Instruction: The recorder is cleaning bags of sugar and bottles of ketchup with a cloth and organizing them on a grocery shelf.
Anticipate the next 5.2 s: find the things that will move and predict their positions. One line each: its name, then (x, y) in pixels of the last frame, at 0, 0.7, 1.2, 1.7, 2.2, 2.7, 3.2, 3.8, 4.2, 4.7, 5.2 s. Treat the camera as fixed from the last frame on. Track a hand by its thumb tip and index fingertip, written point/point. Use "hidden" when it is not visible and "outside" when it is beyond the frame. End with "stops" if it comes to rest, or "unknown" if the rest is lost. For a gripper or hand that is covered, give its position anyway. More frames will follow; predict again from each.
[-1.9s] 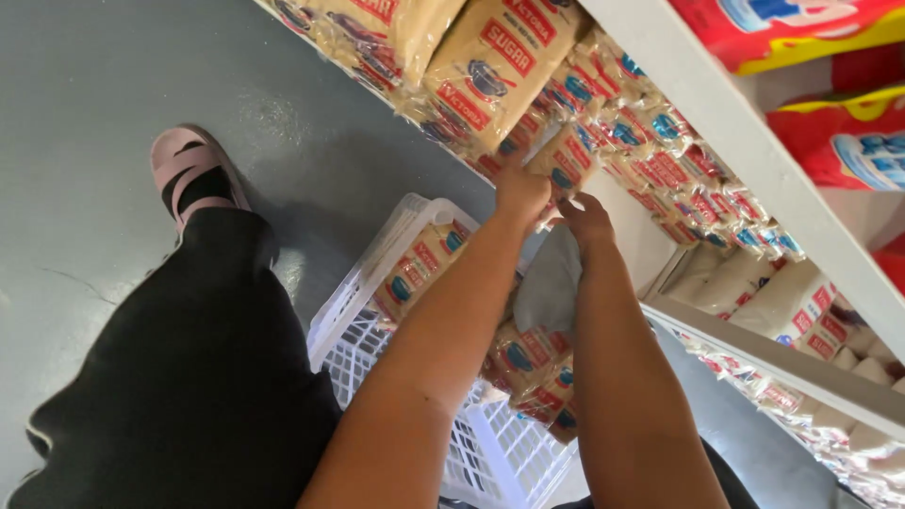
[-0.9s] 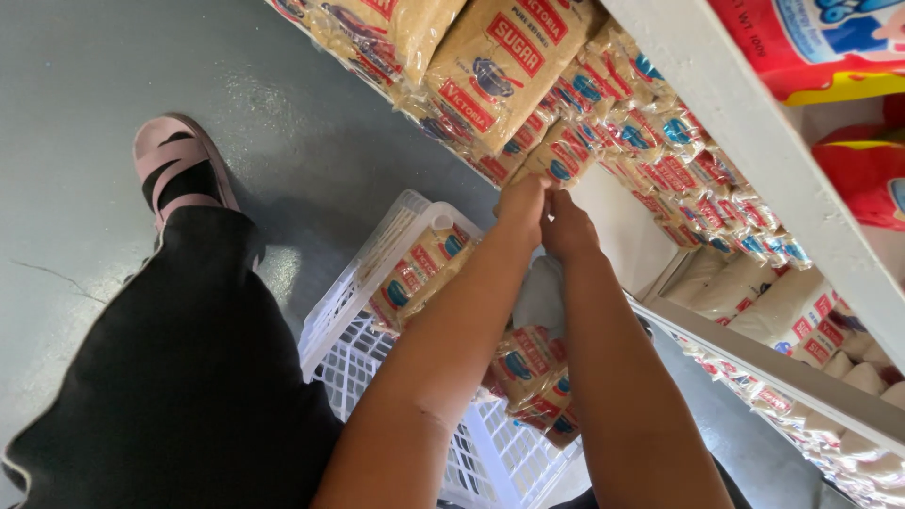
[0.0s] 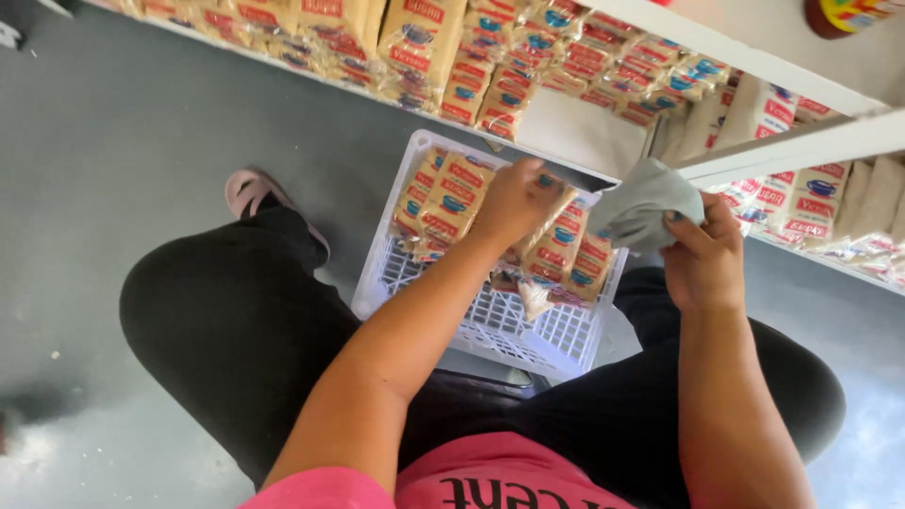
light grey-blue cloth: (645, 206) (657, 236) (642, 216) (635, 219) (614, 223) (581, 262) (630, 284) (675, 203) (715, 189) (620, 231) (588, 263)
brown sugar bag: (537, 212) (543, 220) (558, 268) (572, 284) (551, 276) (559, 176) (601, 188) (636, 253) (611, 284) (572, 303) (591, 183)
left hand: (564, 184)/(555, 171) (531, 193)/(561, 206) (552, 212)/(584, 210) (570, 230)/(600, 239) (552, 202)/(592, 189) (536, 204)/(558, 178) (568, 183)/(621, 183) (651, 269)/(659, 207) (592, 222)/(635, 230) (580, 207)/(602, 195) (564, 193)/(607, 172)
right hand: (673, 217)/(685, 202) (656, 252)/(674, 233) (659, 214)/(673, 165) (660, 196)/(672, 150) (620, 247)/(634, 181) (583, 320)/(595, 244) (639, 322)/(651, 228) (673, 207)/(661, 186) (706, 205)/(723, 174) (619, 274)/(615, 212) (589, 307)/(600, 237)

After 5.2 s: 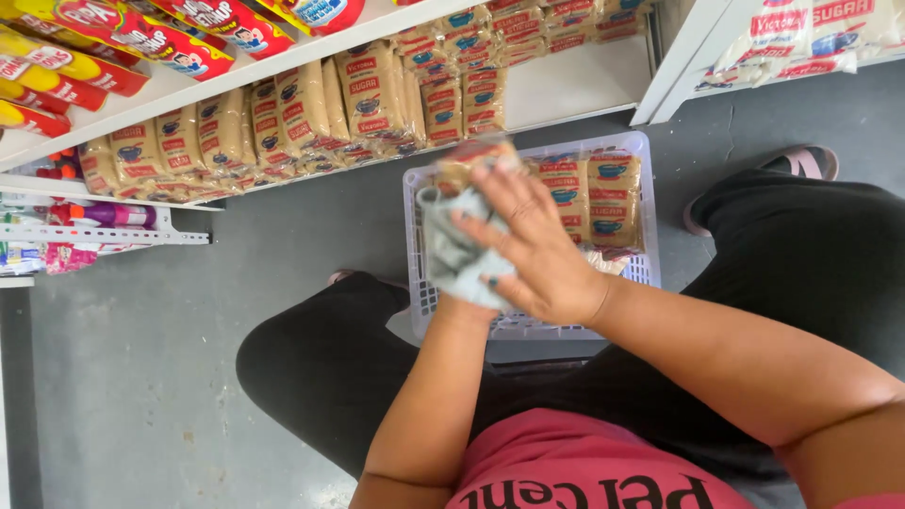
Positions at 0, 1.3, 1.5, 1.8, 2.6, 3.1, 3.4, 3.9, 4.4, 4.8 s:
light grey-blue cloth: (461, 249) (466, 221) (486, 172) (454, 228) (468, 232) (531, 229) (533, 180) (542, 182) (543, 165) (626, 191)
brown sugar bag: (474, 173) (480, 171) (523, 272) (464, 173) (431, 188) (426, 216) (442, 209) (505, 226) (546, 265) (560, 283)
left hand: (450, 195)/(489, 155) (431, 180)/(498, 157) (491, 196)/(533, 179) (421, 177)/(467, 152) (418, 212)/(455, 182) (456, 231)/(404, 161) (428, 226)/(422, 150) (513, 230)/(499, 177) (497, 211)/(513, 187) (543, 231)/(563, 219)
right hand: (488, 282)/(454, 225) (490, 305)/(457, 279) (515, 230)/(489, 214) (501, 270)/(474, 252) (499, 279)/(496, 268) (513, 211)/(497, 184) (530, 220)/(537, 174) (542, 174)/(528, 133) (548, 189)/(542, 155) (655, 106)/(635, 141)

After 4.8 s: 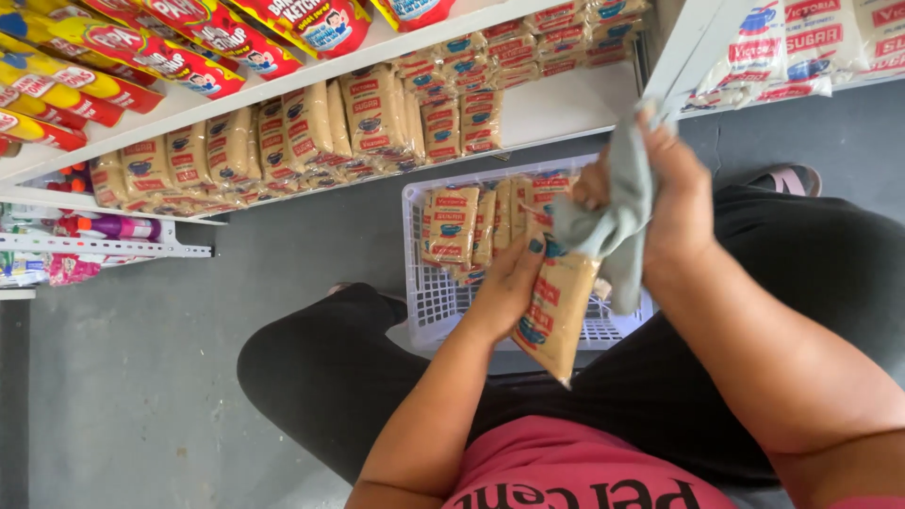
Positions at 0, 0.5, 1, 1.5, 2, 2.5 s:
light grey-blue cloth: (614, 205) (511, 197) (529, 208) (507, 165) (490, 226) (560, 200)
brown sugar bag: (556, 294) (538, 275) (544, 269) (518, 249) (436, 211) (495, 151)
left hand: (538, 244)/(559, 233) (523, 240)/(513, 223) (537, 245)/(520, 212) (495, 218)/(494, 210) (391, 206)/(409, 189) (480, 140)/(481, 131)
right hand: (638, 127)/(621, 158) (526, 198)/(530, 173) (545, 221)/(526, 194) (532, 207)/(519, 169) (504, 239)/(498, 198) (528, 161)/(531, 145)

